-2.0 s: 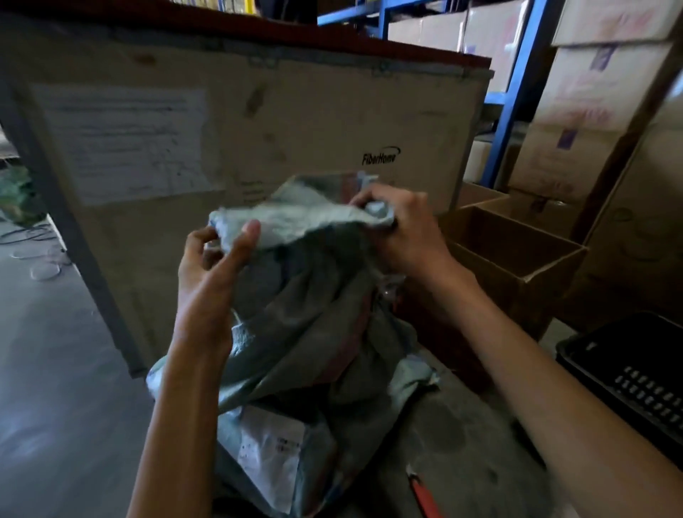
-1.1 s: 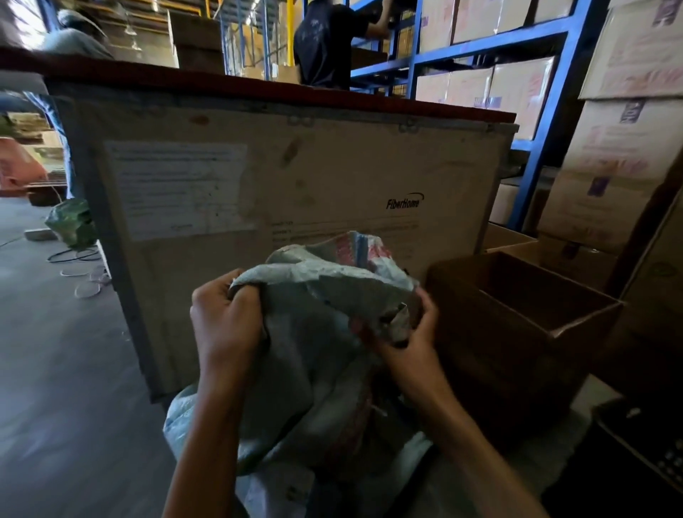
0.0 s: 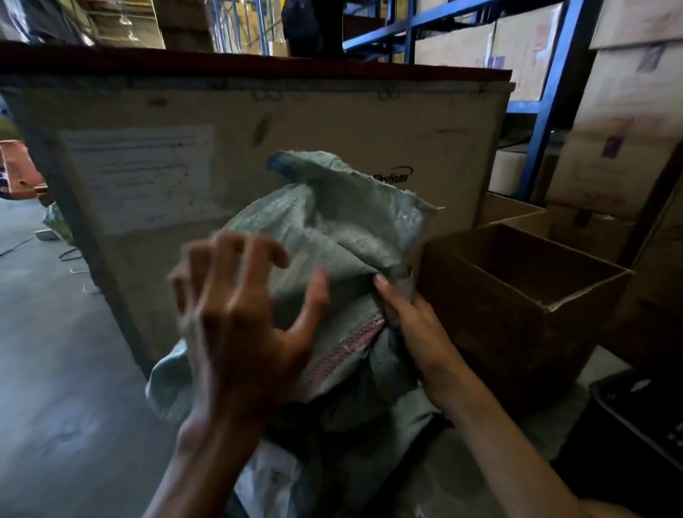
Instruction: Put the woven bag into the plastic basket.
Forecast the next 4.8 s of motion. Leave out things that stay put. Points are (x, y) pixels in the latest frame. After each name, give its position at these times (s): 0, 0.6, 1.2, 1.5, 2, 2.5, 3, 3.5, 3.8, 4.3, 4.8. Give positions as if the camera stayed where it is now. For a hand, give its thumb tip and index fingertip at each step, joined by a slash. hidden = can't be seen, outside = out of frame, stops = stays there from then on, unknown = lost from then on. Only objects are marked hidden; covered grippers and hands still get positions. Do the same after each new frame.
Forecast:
green striped woven bag: (326, 331) (296, 334) (306, 350) (308, 377) (307, 393) (303, 391) (323, 346) (281, 214) outside hidden hidden
left hand: (315, 269)/(277, 270) (215, 270)/(233, 277) (176, 292)/(193, 304) (187, 288)/(219, 318) (224, 335)/(221, 341) (291, 325)/(289, 311) (202, 307)/(212, 308) (255, 225)/(241, 211) outside unknown
right hand: (375, 277)/(361, 269) (388, 284)/(374, 257) (395, 299)/(406, 269) (398, 291)/(417, 277) (387, 333)/(395, 313) (384, 297)/(366, 320) (426, 310)/(444, 290) (364, 222)/(367, 195) outside unknown

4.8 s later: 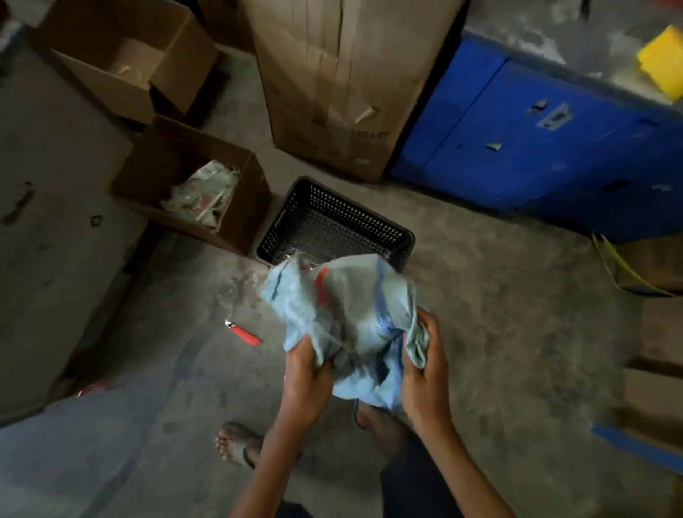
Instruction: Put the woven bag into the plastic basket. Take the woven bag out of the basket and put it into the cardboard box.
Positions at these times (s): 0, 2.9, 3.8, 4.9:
green striped woven bag: (347, 318) (351, 330) (347, 333) (372, 308)
left hand: (324, 355)/(331, 355) (304, 371)/(304, 367) (281, 358)/(278, 370) (310, 328)/(307, 346)
right hand: (405, 334)/(407, 305) (397, 390)/(401, 397) (400, 374)/(404, 377) (462, 355)/(466, 365)

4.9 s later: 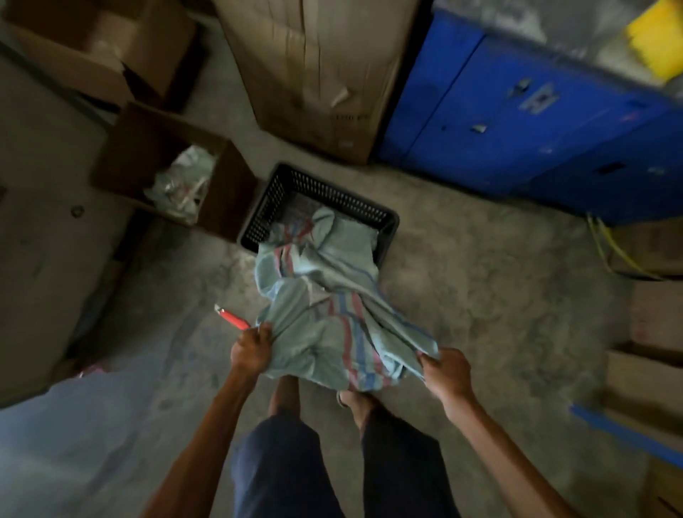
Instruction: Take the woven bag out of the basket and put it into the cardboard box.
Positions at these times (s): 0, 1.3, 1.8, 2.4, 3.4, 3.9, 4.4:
green striped woven bag: (331, 304) (365, 309) (459, 246) hidden hidden hidden hidden
left hand: (267, 323)/(268, 339) (205, 133)/(210, 156) unknown
right hand: (416, 352)/(420, 361) (593, 70)/(610, 86) unknown

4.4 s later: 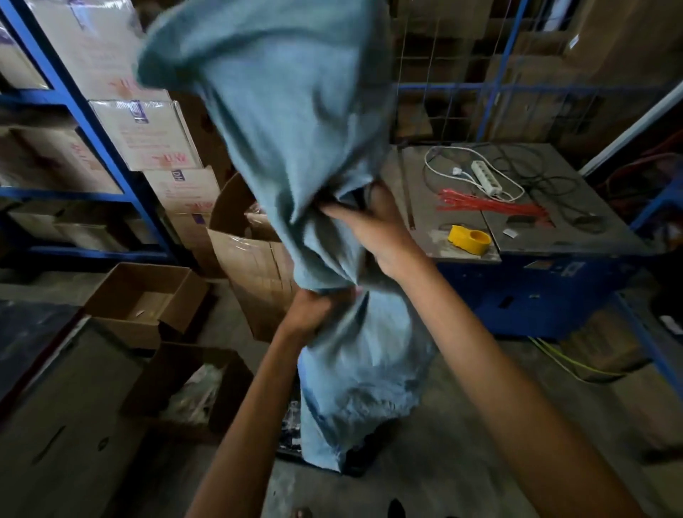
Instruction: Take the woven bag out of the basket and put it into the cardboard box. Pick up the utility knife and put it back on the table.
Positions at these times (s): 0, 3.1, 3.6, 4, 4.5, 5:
green striped woven bag: (326, 214) (191, 389) (32, 452) (110, 376) (183, 376) (190, 381)
left hand: (358, 298)/(352, 277) (170, 410)/(183, 402) (19, 441)/(26, 444) (99, 366)/(103, 384) (182, 378)/(175, 388) (171, 392)/(156, 393)
right hand: (312, 203)/(337, 172) (142, 316)/(174, 288) (33, 429)/(46, 392) (108, 364)/(123, 345) (177, 376)/(187, 367) (190, 393)/(188, 376)

